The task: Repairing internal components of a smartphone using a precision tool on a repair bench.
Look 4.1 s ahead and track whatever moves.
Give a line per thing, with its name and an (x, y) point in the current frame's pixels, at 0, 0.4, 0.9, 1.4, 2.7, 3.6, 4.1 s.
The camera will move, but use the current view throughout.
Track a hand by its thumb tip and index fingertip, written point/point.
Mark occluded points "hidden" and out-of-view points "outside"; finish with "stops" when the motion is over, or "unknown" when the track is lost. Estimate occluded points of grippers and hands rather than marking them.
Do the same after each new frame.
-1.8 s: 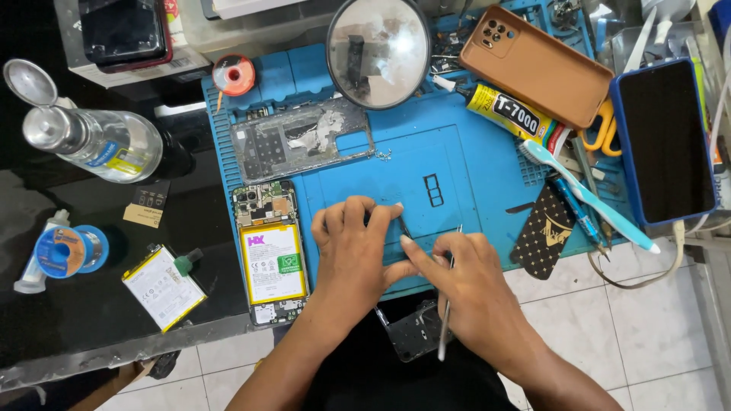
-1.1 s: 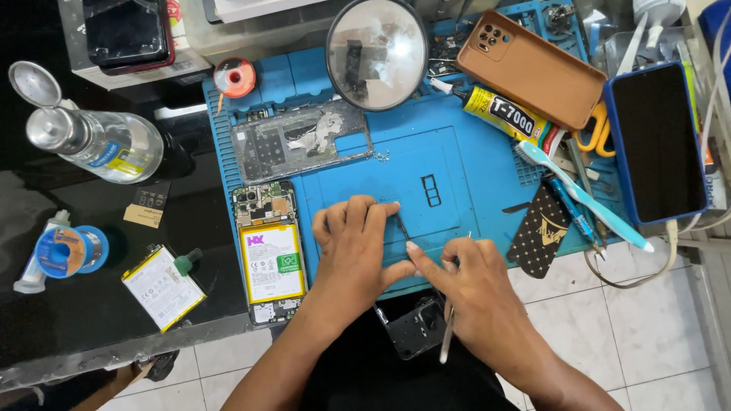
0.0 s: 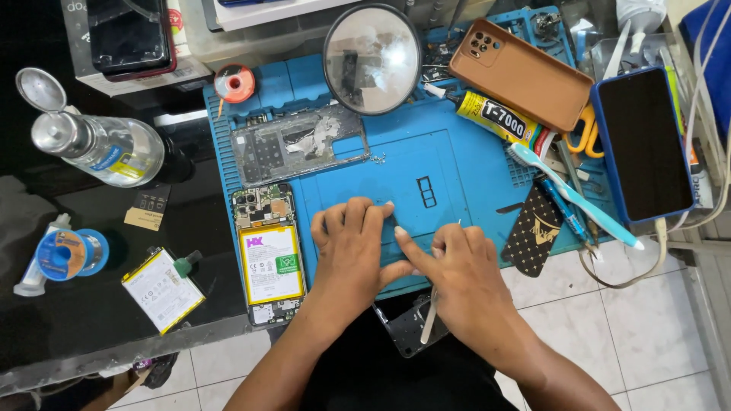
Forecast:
metal tweezers: (439, 283) (444, 289) (441, 285) (471, 287) (448, 275) (443, 279) (447, 283)
right hand: (447, 268)/(397, 234) (454, 274)/(402, 242) (445, 266)/(402, 237) (444, 266)/(439, 211) (409, 251)/(425, 258) (406, 257)/(426, 267) (410, 262)/(422, 265)

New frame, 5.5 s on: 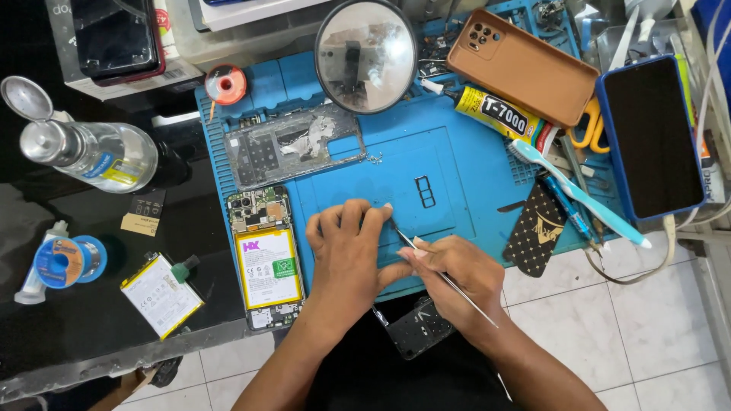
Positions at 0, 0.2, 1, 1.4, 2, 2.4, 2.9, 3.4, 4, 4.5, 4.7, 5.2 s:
metal tweezers: (447, 279) (448, 278) (453, 271) (451, 271) (451, 274) (453, 274) (444, 277) (442, 278) (468, 276) (456, 266) stops
black phone midframe: (389, 284) (390, 284) (392, 283) (393, 283) (392, 283) (392, 283) (393, 284) (390, 283) (401, 280) (409, 284) stops
left hand: (414, 271)/(386, 218) (417, 271)/(386, 216) (417, 267)/(387, 215) (419, 269)/(388, 213) (421, 267)/(388, 214) (420, 267)/(388, 214) (417, 265)/(390, 215) (417, 263)/(388, 214) (426, 268)/(381, 217) (424, 262)/(389, 216) stops
right hand: (405, 248)/(419, 269) (407, 248)/(418, 265) (418, 255)/(426, 255) (414, 256)/(428, 258) (412, 254)/(426, 257) (413, 254)/(429, 260) (405, 259)/(426, 266) (403, 265)/(421, 253) (429, 246)/(407, 236) (409, 239)/(401, 237) stops

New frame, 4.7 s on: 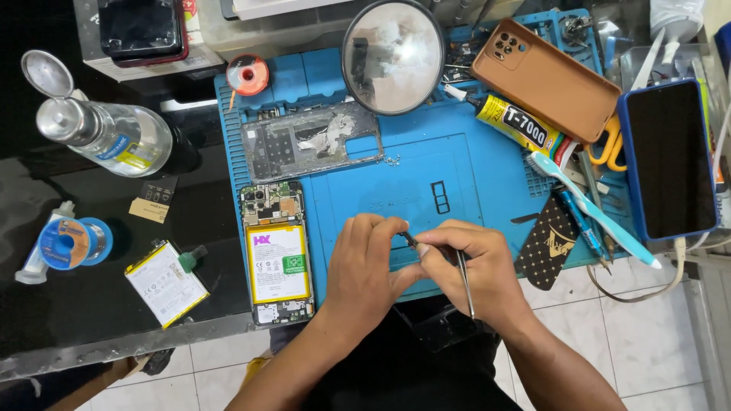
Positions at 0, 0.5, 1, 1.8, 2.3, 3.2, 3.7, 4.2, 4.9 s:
metal tweezers: (464, 272) (464, 277) (468, 278) (475, 275) (488, 273) (496, 288) (523, 307) (528, 331) (510, 329)
black phone midframe: (420, 290) (420, 292) (422, 292) (430, 296) (436, 298) (433, 307) (438, 310) stops
left hand: (433, 266)/(403, 224) (439, 268)/(404, 231) (432, 267)/(404, 231) (428, 264)/(412, 233) (415, 252)/(424, 225) (401, 249)/(418, 225) (409, 264)/(414, 256) (410, 292)/(410, 283) (411, 292)/(413, 283)
right hand: (421, 245)/(413, 244) (418, 241)/(415, 246) (416, 246)/(415, 252) (429, 260)/(420, 259) (430, 243)/(422, 254) (441, 269)/(422, 263) (453, 287)/(429, 269) (445, 296)/(432, 290) (430, 295)/(431, 294)

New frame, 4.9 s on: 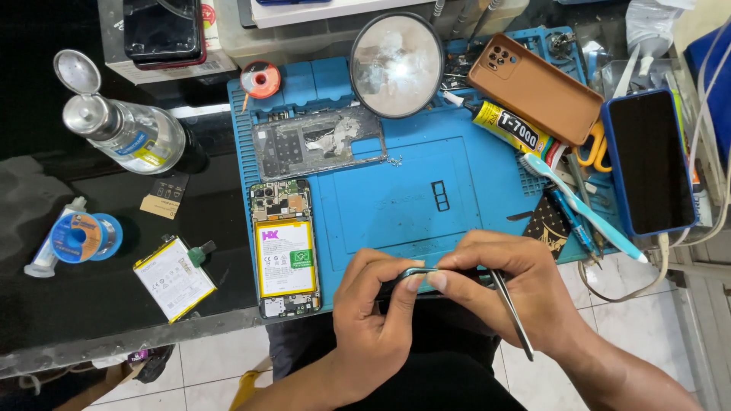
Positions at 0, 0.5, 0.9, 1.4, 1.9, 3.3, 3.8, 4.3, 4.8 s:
metal tweezers: (508, 306) (499, 299) (499, 302) (527, 309) (495, 327) (483, 302) (473, 289) (496, 288) (494, 310)
black phone midframe: (443, 295) (443, 293) (444, 296) (439, 307) (438, 315) (428, 298) (424, 293) (440, 284) (449, 298)
left hand: (415, 274)/(417, 266) (414, 270)/(417, 259) (418, 268)/(422, 258) (413, 266)/(421, 265) (406, 269)/(422, 269) (386, 248)/(408, 247) (384, 247)/(405, 245) (388, 269)/(405, 251) (392, 297)/(413, 281)
right hand: (433, 277)/(434, 277) (436, 270)/(437, 269) (432, 272)/(430, 265) (445, 282)/(424, 267) (468, 312)/(438, 283) (432, 326)/(416, 258) (424, 314)/(406, 253) (439, 269)/(433, 243) (445, 295)/(439, 284)

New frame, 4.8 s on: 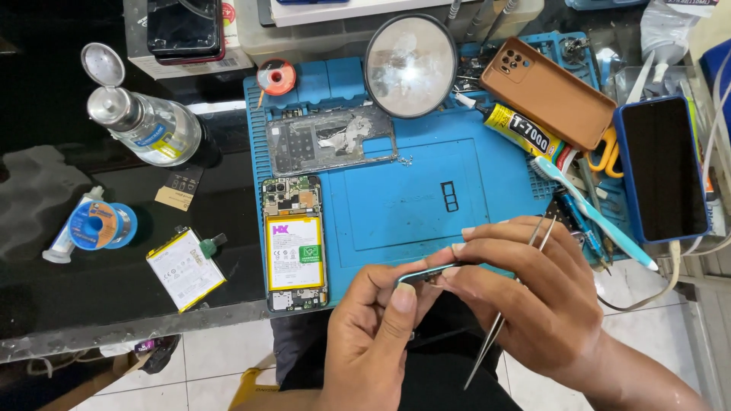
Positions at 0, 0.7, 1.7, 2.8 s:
metal tweezers: (507, 304) (504, 298) (510, 308) (474, 268)
black phone midframe: (463, 291) (463, 293) (467, 300) (444, 280)
left hand: (406, 288)/(427, 274) (412, 295)/(432, 285) (416, 300)/(432, 280) (410, 267)/(426, 248)
right hand: (458, 288)/(453, 277) (464, 286)/(455, 278) (450, 307)/(456, 288) (440, 254)/(439, 251)

